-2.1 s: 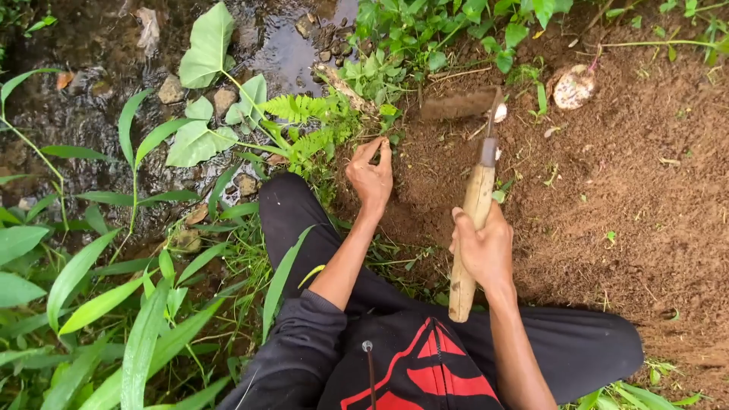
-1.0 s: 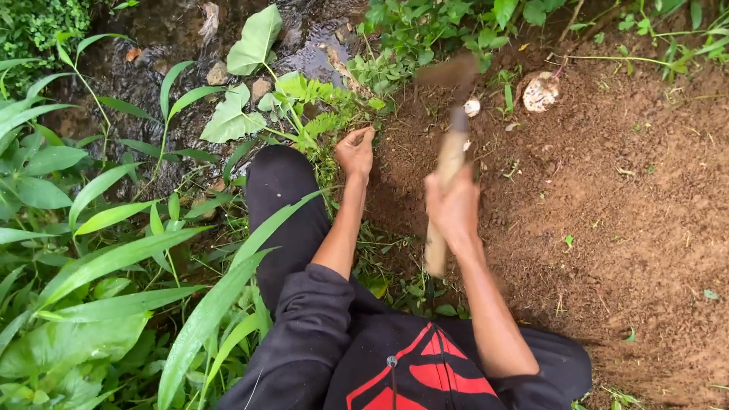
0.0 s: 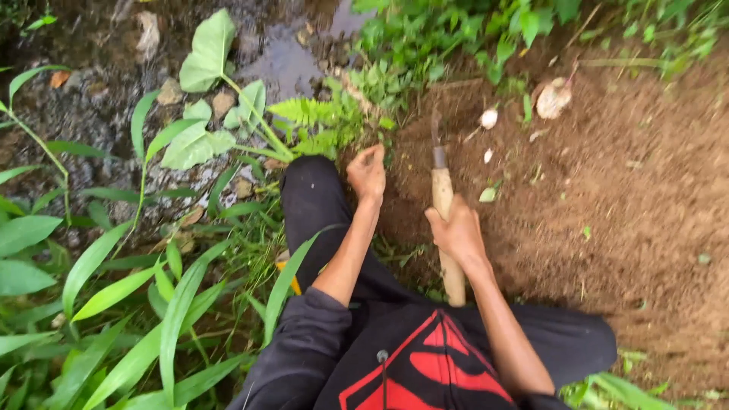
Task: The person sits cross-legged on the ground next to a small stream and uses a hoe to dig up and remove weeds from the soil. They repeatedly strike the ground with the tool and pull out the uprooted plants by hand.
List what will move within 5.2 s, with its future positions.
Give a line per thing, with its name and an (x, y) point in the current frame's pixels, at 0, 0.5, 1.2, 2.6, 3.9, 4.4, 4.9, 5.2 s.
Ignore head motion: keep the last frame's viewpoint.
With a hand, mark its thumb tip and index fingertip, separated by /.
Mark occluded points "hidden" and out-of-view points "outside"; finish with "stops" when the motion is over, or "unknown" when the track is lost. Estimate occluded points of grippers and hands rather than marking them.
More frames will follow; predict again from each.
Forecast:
hand hoe with wooden handle: (442, 191) (443, 188) (477, 171) (440, 190) (424, 192) (410, 198) (459, 198) (443, 200)
left hand: (381, 146)/(379, 145) (384, 149)/(382, 147) (385, 147)/(384, 146) (380, 113)/(386, 80) (376, 185)/(377, 192) (341, 155)/(348, 155) (357, 157)/(353, 162) (377, 156)/(378, 144)
right hand: (434, 212)/(446, 211) (431, 211)/(439, 214) (460, 198)/(474, 190) (429, 218)/(441, 206) (412, 215)/(420, 208) (403, 223)/(413, 217) (441, 220)/(442, 219) (425, 220)/(430, 221)

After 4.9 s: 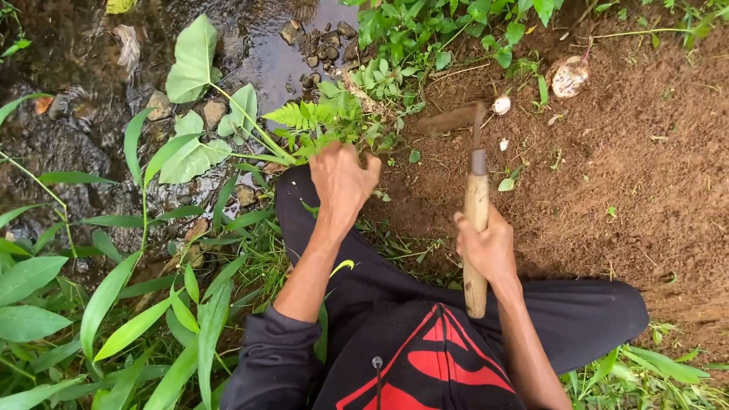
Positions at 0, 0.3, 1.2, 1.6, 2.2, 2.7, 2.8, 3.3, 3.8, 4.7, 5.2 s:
hand hoe with wooden handle: (477, 194) (460, 197) (429, 197) (433, 195) (456, 198) (440, 193) (441, 193) (420, 192) (439, 191) (468, 190) (471, 190)
thin long-stemmed weed: hidden hidden (397, 202) (369, 203) (145, 101) hidden hidden hidden hidden hidden hidden
left hand: (365, 162)/(361, 168) (385, 158)/(384, 145) (392, 182)/(388, 182) (375, 194)/(376, 190) (233, 108)/(199, 99) (366, 153)/(368, 147) (364, 149)/(367, 144) (358, 148)/(361, 143) (371, 147)/(364, 135) (349, 145)/(323, 116) (387, 151)/(392, 147)
right hand: (460, 218)/(461, 216) (444, 220)/(448, 220) (424, 222)/(427, 222) (422, 214)/(425, 222) (442, 216)/(442, 226) (427, 212)/(434, 217) (426, 209)/(434, 210) (415, 216)/(424, 215) (426, 211)/(431, 213) (452, 206)/(454, 214) (455, 207)/(453, 217)

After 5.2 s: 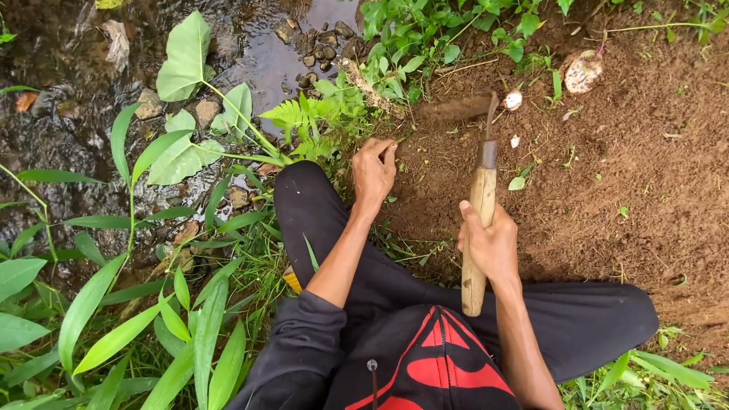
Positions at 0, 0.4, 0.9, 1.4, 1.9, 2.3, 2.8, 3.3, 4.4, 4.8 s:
hand hoe with wooden handle: (484, 188) (499, 176) (488, 182) (493, 170) (456, 197) (483, 157) (452, 140) (485, 117) (456, 177) (483, 195)
left hand: (392, 149)/(397, 144) (391, 154)/(397, 148) (398, 155)/(399, 149) (383, 151)/(387, 147) (393, 153)/(398, 144) (364, 108)/(381, 92) (406, 101)/(405, 79) (383, 99)/(387, 91) (366, 117)/(369, 115) (323, 109)/(318, 96)
right hand: (467, 206)/(465, 217) (478, 196)/(473, 201) (478, 200)/(478, 200) (466, 188)/(469, 189) (445, 214)/(447, 222) (466, 167)/(461, 178) (438, 143)/(437, 154) (469, 131)/(456, 142) (442, 189)/(440, 202) (467, 207)/(464, 223)

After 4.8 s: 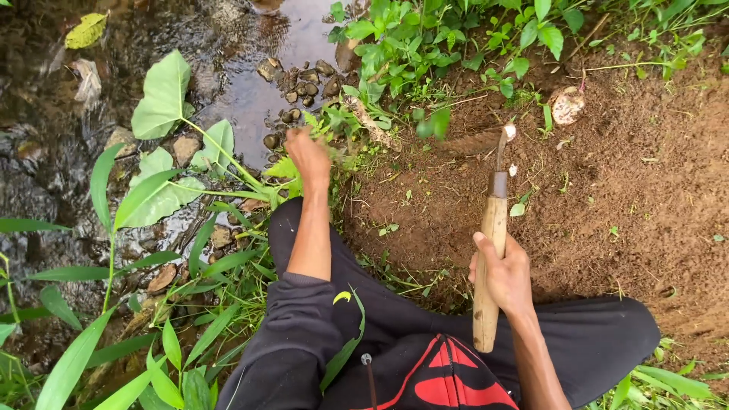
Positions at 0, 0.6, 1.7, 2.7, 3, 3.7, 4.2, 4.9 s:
hand hoe with wooden handle: (494, 222) (513, 218) (471, 184) (483, 123) (590, 159) (606, 134) (583, 112) (557, 118)
tall leafy weed bunch: hidden hidden (433, 31) (433, 31) (433, 31) (355, 3) (346, 123) (332, 137)
left hand: (321, 143)/(315, 130) (369, 118)/(373, 111) (392, 151)/(397, 128) (395, 142)/(404, 125) (488, 134)/(501, 133) (456, 52)/(466, 46) (466, 111)/(469, 119) (453, 131)/(453, 129)
right hand: (480, 234)/(477, 251) (498, 230)/(491, 239) (464, 192)/(455, 207) (469, 137)/(463, 152) (570, 175)/(547, 185) (575, 165)/(584, 147) (568, 122)/(558, 121) (536, 122)/(534, 135)

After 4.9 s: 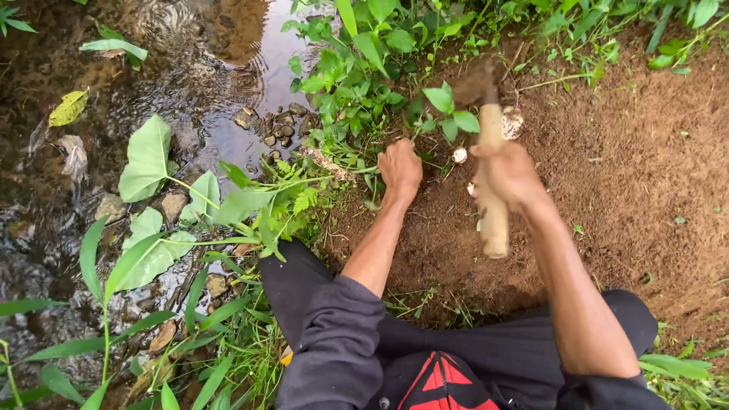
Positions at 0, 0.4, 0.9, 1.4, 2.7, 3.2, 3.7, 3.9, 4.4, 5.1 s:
hand hoe with wooden handle: (491, 142) (488, 147) (501, 147) (507, 153) (442, 171) (442, 172) (452, 162) (472, 148) (474, 178) (486, 203)
tall leafy weed bunch: (302, 182) (304, 175) (314, 168) (342, 138) (339, 125) (340, 134) (346, 136) (345, 137) (276, 123) hidden
left hand: (412, 160)/(413, 158) (409, 168)/(408, 162) (404, 164)/(406, 161) (397, 166)/(399, 165) (389, 170)/(395, 179) (392, 176)/(399, 182) (396, 178)/(404, 182) (392, 172)/(399, 177) (259, 102)/(283, 115) (373, 173)/(378, 153)
right hand: (472, 149)/(476, 159) (480, 155)/(479, 164) (488, 167)/(488, 168) (490, 175)/(488, 172) (430, 189)/(439, 191) (434, 191)/(442, 191) (438, 182)/(448, 181) (457, 171)/(461, 165) (455, 197)/(457, 191) (468, 225)/(468, 221)

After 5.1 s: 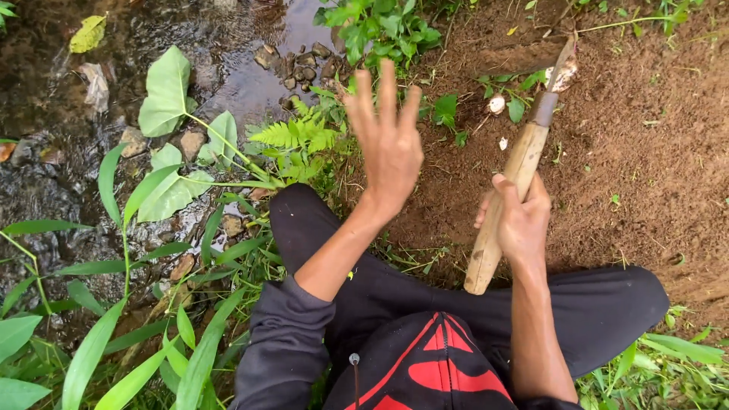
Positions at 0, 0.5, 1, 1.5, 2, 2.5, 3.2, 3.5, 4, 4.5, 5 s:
hand hoe with wooden handle: (525, 154) (528, 172) (463, 167) (447, 169) (470, 160) (472, 172) (464, 180) (454, 201) (397, 208) (368, 190) (376, 205)
small dark-leaved weed sprig: (444, 112) (463, 134) (411, 146) (378, 143) (379, 136) (309, 100) hidden hidden hidden hidden hidden
light green fern: (296, 138) (296, 138) (296, 138) (296, 138) (296, 138) (296, 138) (296, 138) (298, 146) (272, 136) (305, 167) (313, 178)
left hand: (402, 111)/(413, 80) (447, 131)/(450, 127) (400, 152)/(407, 139) (388, 147)/(386, 146) (400, 146)/(399, 145) (336, 91)/(334, 82) (327, 139)/(317, 115) (332, 156)/(330, 145) (326, 135)/(336, 120) (343, 163)/(336, 180) (345, 165)/(333, 166)
right hand: (500, 177)/(501, 174) (510, 195)/(507, 197) (455, 189)/(454, 188) (437, 184)/(441, 193) (458, 181)/(454, 187) (459, 190)/(456, 190) (456, 198)/(450, 199) (451, 227)/(448, 229) (396, 230)/(403, 228) (364, 209)/(371, 208) (376, 221)/(378, 229)

